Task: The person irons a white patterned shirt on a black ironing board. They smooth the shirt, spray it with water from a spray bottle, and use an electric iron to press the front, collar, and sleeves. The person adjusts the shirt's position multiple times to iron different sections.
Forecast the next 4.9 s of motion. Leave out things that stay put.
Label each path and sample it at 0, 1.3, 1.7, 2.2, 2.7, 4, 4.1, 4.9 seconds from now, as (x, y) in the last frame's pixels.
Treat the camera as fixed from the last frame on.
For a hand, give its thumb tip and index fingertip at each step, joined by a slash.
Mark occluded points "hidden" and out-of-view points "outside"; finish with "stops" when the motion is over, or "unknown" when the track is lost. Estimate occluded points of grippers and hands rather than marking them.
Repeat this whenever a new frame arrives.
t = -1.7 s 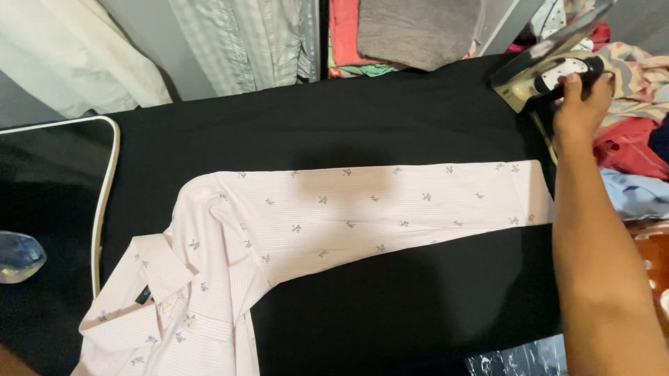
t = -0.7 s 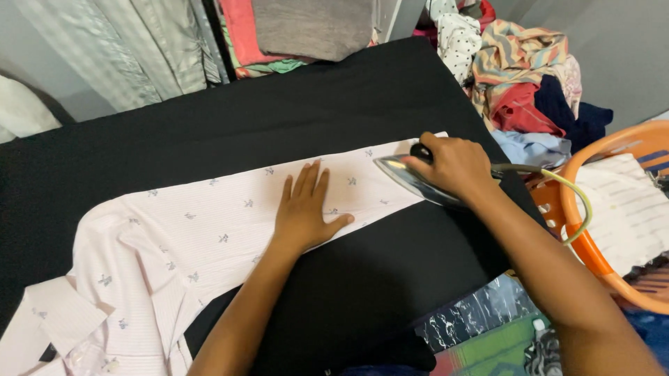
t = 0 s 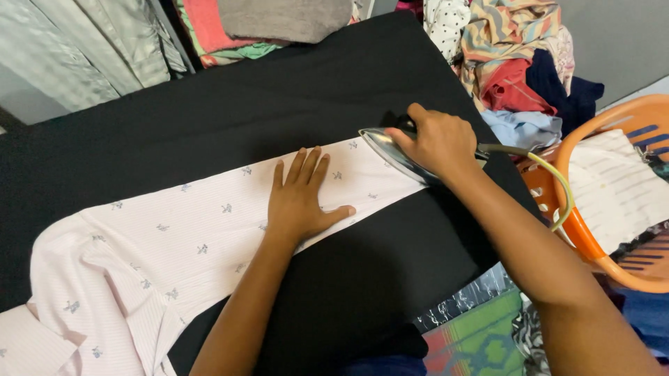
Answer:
steel electric iron with black handle: (416, 154) (391, 161) (383, 155) (379, 155) (375, 154) (362, 155) (361, 146) (352, 146)
left hand: (354, 209)/(325, 156) (306, 214)/(278, 171) (301, 217)/(271, 170) (316, 185)/(308, 155) (315, 191)/(296, 152) (314, 196)/(284, 152) (314, 196)/(283, 151) (282, 206)/(244, 166)
right hand: (391, 131)/(415, 124) (362, 156)/(386, 141) (352, 150)/(373, 135) (346, 149)/(370, 136) (344, 152)/(367, 137) (333, 158)/(352, 141) (330, 151)/(352, 135) (324, 147)/(343, 131)

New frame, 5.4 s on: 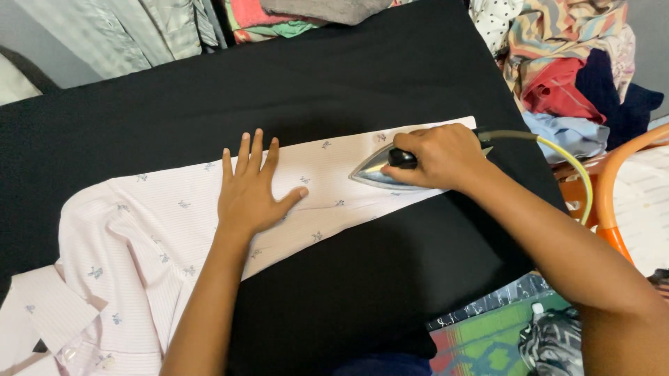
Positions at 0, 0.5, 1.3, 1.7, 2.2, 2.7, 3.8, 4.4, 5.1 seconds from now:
steel electric iron with black handle: (413, 165) (412, 167) (407, 161) (407, 158) (405, 163) (396, 163) (403, 152) stops
left hand: (310, 189)/(276, 144) (327, 232)/(303, 180) (406, 256)/(404, 215) (410, 257)/(404, 217) (403, 256)/(377, 213) (371, 253)/(354, 227) (434, 233)/(413, 197) (448, 240)/(425, 201) (464, 242)/(450, 194)
right hand: (386, 171)/(404, 157) (385, 179)/(399, 162) (375, 164)/(397, 150) (377, 162)/(401, 147) (373, 171)/(394, 157) (366, 168)/(384, 153) (378, 158)/(396, 146) stops

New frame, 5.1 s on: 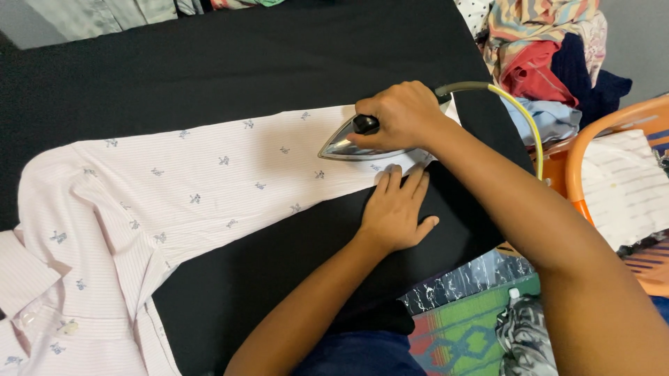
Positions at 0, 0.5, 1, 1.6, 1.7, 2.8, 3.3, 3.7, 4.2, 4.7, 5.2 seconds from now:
steel electric iron with black handle: (379, 132) (381, 142) (384, 155) (378, 155) (377, 153) (369, 156) (380, 131) (381, 121) (374, 119) (367, 123) (378, 137)
left hand: (437, 220)/(425, 172) (428, 242)/(412, 190) (329, 208)/(327, 195) (284, 227)/(278, 226) (284, 228)/(278, 226) (286, 211)/(267, 178) (293, 195)/(264, 142) (283, 170)/(264, 124) (280, 167)/(260, 122) (279, 169)/(259, 123) (278, 171)/(255, 123)
right hand: (353, 137)/(370, 125) (358, 153)/(361, 133) (356, 161)/(381, 152) (350, 172)/(372, 157) (350, 174)/(372, 158) (338, 167)/(360, 152) (347, 127)/(371, 115) (346, 115)/(372, 104) (342, 117)/(364, 106) (339, 124)/(358, 115) (348, 144)/(367, 131)

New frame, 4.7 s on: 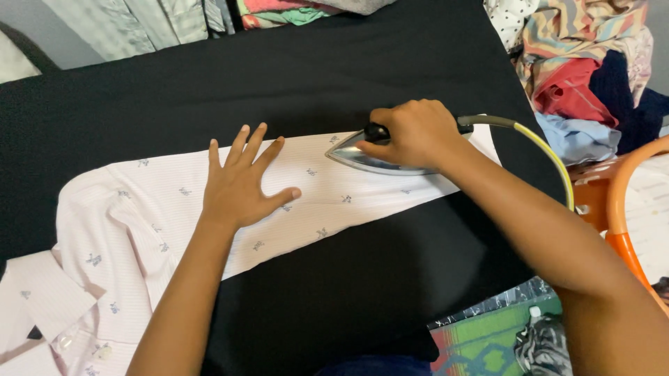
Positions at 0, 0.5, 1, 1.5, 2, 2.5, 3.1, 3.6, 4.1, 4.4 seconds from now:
steel electric iron with black handle: (392, 146) (403, 161) (405, 175) (407, 178) (394, 166) (377, 151) (368, 155) (382, 144) (374, 159) (368, 169)
left hand: (300, 190)/(281, 142) (298, 193)/(276, 142) (326, 233)/(294, 172) (325, 234)/(293, 170) (308, 239)/(274, 179) (291, 191)/(269, 143) (283, 191)/(263, 144) stops
right hand: (363, 146)/(382, 137) (371, 168)/(391, 155) (374, 185)/(397, 172) (375, 189)/(399, 175) (361, 166)/(383, 152) (343, 138)/(370, 129) (334, 154)/(358, 136) (349, 137)/(376, 126) (341, 167)/(363, 154) (336, 179)/(358, 164)

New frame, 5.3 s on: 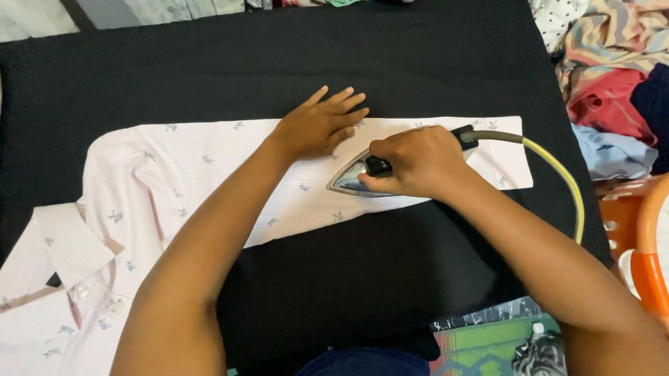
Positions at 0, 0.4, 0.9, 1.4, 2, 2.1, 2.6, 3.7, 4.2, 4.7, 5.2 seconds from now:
steel electric iron with black handle: (395, 167) (394, 175) (384, 182) (399, 182) (386, 184) (381, 184) (418, 180) (408, 165) (369, 144) (319, 145) (309, 144)
white patterned long-sleeved shirt: (190, 193) (190, 193) (190, 193) (190, 193) (190, 193) (190, 193) (190, 193) (190, 193) (190, 193) (190, 214) (188, 218)
left hand: (355, 130)/(370, 111) (362, 147)/(370, 115) (361, 145)/(369, 106) (361, 142)/(368, 105) (358, 141)/(366, 105) (357, 140)/(366, 105) (359, 140)/(367, 103) (292, 153)/(288, 115) (245, 146)/(236, 110) (123, 144)/(122, 141) (124, 139)/(122, 147)
right hand: (363, 178)/(384, 166) (365, 194)/(381, 174) (353, 194)/(383, 181) (367, 199)/(397, 187) (353, 197)/(381, 186) (348, 198)/(376, 185) (384, 188)/(413, 180) (374, 162)/(400, 149) (332, 136)/(359, 126) (279, 137)/(310, 126) (272, 142)/(297, 126)

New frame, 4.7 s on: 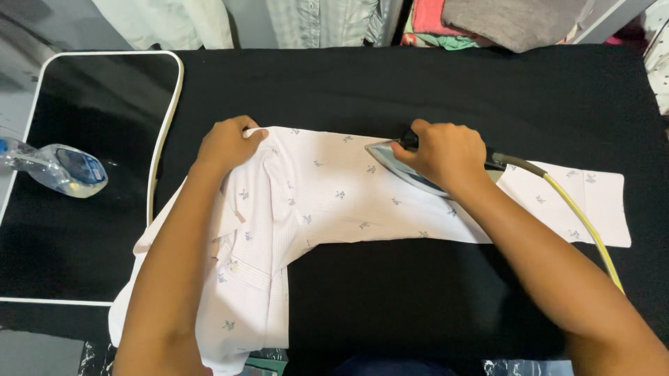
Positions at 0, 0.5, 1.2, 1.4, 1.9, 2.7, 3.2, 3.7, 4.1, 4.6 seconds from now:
steel electric iron with black handle: (429, 165) (422, 162) (399, 157) (384, 164) (372, 166) (342, 169) (325, 150) (336, 152) (337, 151) (349, 150)
left hand: (262, 134)/(259, 132) (265, 130)/(259, 136) (269, 132)/(252, 143) (265, 132)/(248, 143) (262, 135)/(246, 144) (265, 136)/(250, 144) (266, 132)/(250, 140) stops
right hand: (395, 152)/(422, 147) (390, 154)/(412, 145) (369, 148)/(392, 139) (356, 163)/(375, 150) (343, 171)/(361, 152) (311, 165)/(328, 151) (291, 135)/(313, 129) (302, 133)/(327, 126) (303, 136)/(328, 127) (319, 134)/(341, 124)

